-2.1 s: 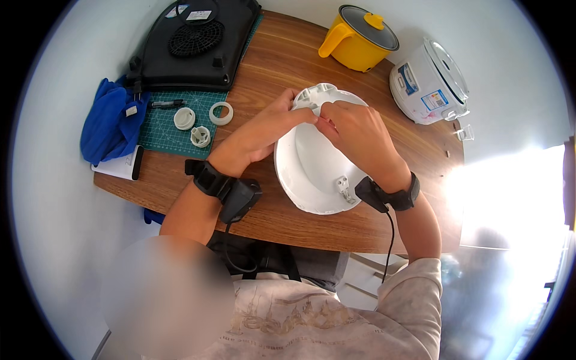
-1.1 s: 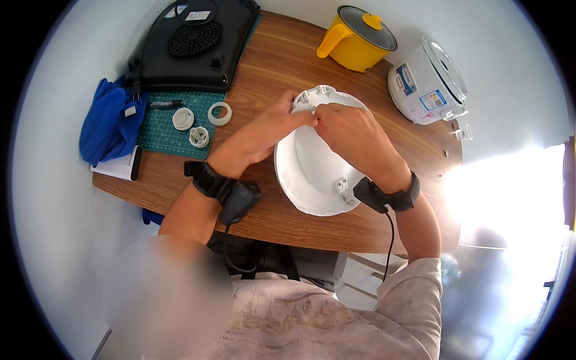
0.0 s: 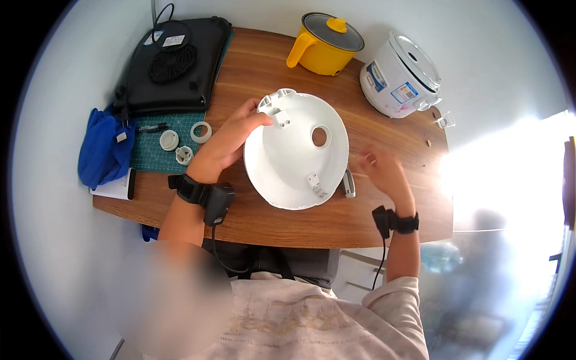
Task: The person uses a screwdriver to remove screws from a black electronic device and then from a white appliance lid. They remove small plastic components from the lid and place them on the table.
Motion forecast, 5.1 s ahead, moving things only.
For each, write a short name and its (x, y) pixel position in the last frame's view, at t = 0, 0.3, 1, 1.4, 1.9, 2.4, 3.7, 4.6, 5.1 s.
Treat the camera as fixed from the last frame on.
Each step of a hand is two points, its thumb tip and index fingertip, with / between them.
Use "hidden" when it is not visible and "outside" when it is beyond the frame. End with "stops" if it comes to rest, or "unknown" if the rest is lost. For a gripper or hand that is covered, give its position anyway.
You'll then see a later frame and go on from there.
white plastic appliance lid: (297, 151) (294, 149) (300, 128) (321, 78) (316, 79) (324, 84) (335, 40) (326, 60) (331, 61)
gray-handled screwdriver: (349, 182) (344, 181) (365, 119) (381, 104) (370, 105) (369, 103) (353, 129) (363, 101) (363, 100)
left hand: (272, 118)/(273, 105) (265, 108)/(275, 111) (287, 82)/(294, 79) (312, 35)/(314, 30) (310, 38)/(311, 33) (317, 41)/(321, 36) (330, 73)/(342, 18) (314, 26)/(318, 18) (319, 31)/(323, 19)
right hand: (360, 158)/(365, 156) (337, 178)/(343, 170) (363, 127)/(362, 116) (380, 114)/(383, 99) (372, 119)/(374, 98) (381, 118)/(378, 102) (367, 127)/(341, 112) (368, 119)/(369, 91) (370, 119)/(369, 90)

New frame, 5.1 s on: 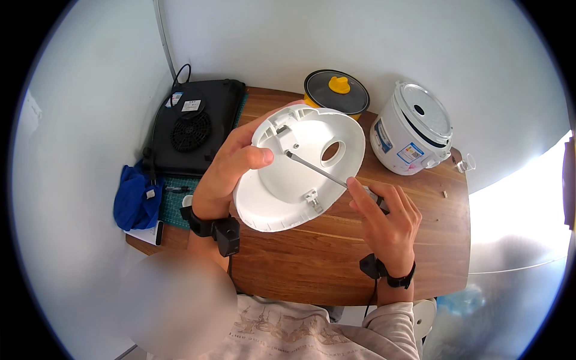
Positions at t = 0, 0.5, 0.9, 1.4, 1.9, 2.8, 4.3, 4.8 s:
white plastic appliance lid: (300, 168) (303, 172) (305, 153) (293, 171) (291, 177) (294, 182) (314, 175) (300, 183)
gray-handled screwdriver: (348, 186) (349, 199) (336, 225) (348, 209) (353, 200) (356, 202) (375, 230) (358, 199)
left hand: (275, 154)/(301, 110) (294, 178)/(317, 120) (293, 197)/(318, 123) (268, 172)/(297, 103) (266, 175)/(302, 109) (272, 189)/(308, 119) (280, 142)/(306, 109) (250, 167)/(257, 146)
right hand: (357, 201)/(349, 179) (361, 218)/(354, 193) (346, 221)/(323, 215) (341, 219)/(351, 196) (358, 213)/(355, 200) (366, 215)/(360, 201) (377, 234)/(364, 223) (343, 210)/(348, 194)

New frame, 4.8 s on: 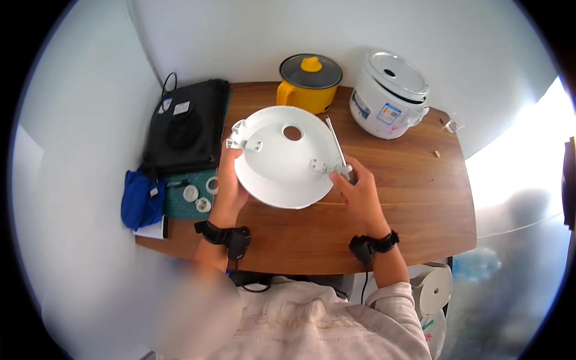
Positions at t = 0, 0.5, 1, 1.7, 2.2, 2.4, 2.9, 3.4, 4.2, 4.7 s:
white plastic appliance lid: (287, 157) (302, 177) (301, 178) (295, 180) (295, 181) (297, 172) (281, 174) (244, 195) (251, 211) (251, 210)
gray-handled screwdriver: (345, 165) (353, 168) (353, 170) (345, 174) (343, 175) (347, 173) (327, 190) (322, 193) (318, 203) (316, 204)
left hand: (239, 149)/(244, 131) (274, 175)/(261, 169) (258, 169)/(262, 164) (270, 182)/(265, 172) (270, 181)/(265, 169) (255, 173)/(259, 161) (238, 168)/(256, 151) (221, 192)/(246, 181) (220, 213)/(241, 187) (230, 212)/(242, 189)
right hand: (331, 177)/(335, 162) (344, 180)/(344, 171) (345, 175)/(346, 171) (339, 184)/(341, 175) (337, 185)/(341, 175) (340, 183)/(340, 174) (318, 201)/(314, 193) (319, 202)/(313, 193) (325, 200)/(308, 199) (323, 199)/(305, 200)

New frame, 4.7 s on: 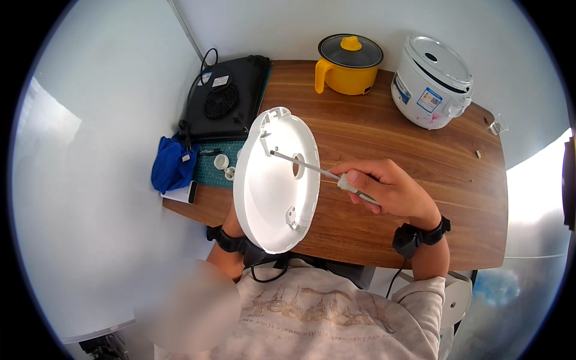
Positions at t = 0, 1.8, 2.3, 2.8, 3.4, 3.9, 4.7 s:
white plastic appliance lid: (276, 181) (281, 193) (295, 206) (294, 186) (304, 182) (292, 159) hidden
gray-handled screwdriver: (340, 180) (341, 182) (364, 168) (359, 178) (375, 160) (324, 207) (316, 207)
left hand: (254, 180)/(270, 159) (266, 182)/(290, 175) (282, 194)/(296, 180) (270, 190)/(285, 174) (260, 158)/(272, 139) (247, 150)/(256, 124) unknown
right hand: (348, 175)/(330, 174) (353, 190)/(341, 177) (377, 171)/(361, 161) (347, 184)/(351, 173) (365, 169)/(370, 155) (330, 216)/(318, 204) (325, 211)/(308, 204)

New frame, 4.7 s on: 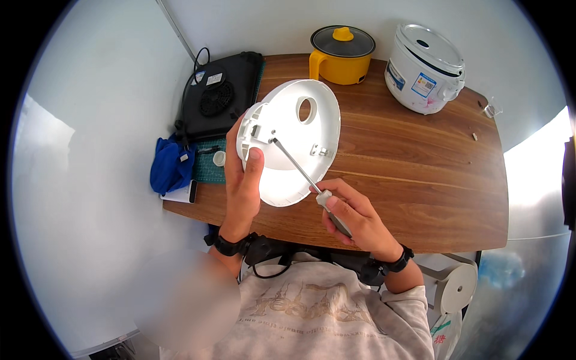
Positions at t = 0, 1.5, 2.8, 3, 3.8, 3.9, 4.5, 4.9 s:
gray-handled screwdriver: (321, 194) (335, 173) (318, 198) (318, 197) (332, 173) (331, 172) (327, 194) (324, 194)
right hand: (331, 197)/(312, 192) (357, 196)/(343, 172) (325, 200)/(309, 197) (324, 200)/(309, 196) (354, 190)/(336, 167) (357, 188)/(336, 166) (334, 196)/(314, 191) (330, 198)/(312, 194)

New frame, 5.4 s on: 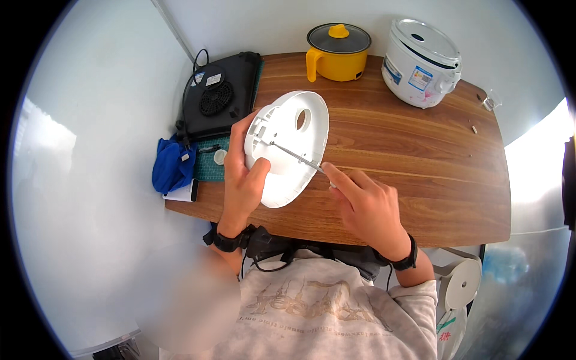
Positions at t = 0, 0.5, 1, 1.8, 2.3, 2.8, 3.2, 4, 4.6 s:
gray-handled screwdriver: (323, 172) (335, 180) (324, 192) (323, 180) (330, 171) (324, 179) (330, 188) (323, 187) (322, 187)
right hand: (342, 193)/(330, 166) (334, 191)/(327, 172) (328, 195)/(315, 191) (336, 199)/(326, 175) (340, 184)/(334, 165) (313, 190)/(312, 175) (330, 200)/(319, 172) (333, 197)/(324, 181) (333, 198)/(323, 183)

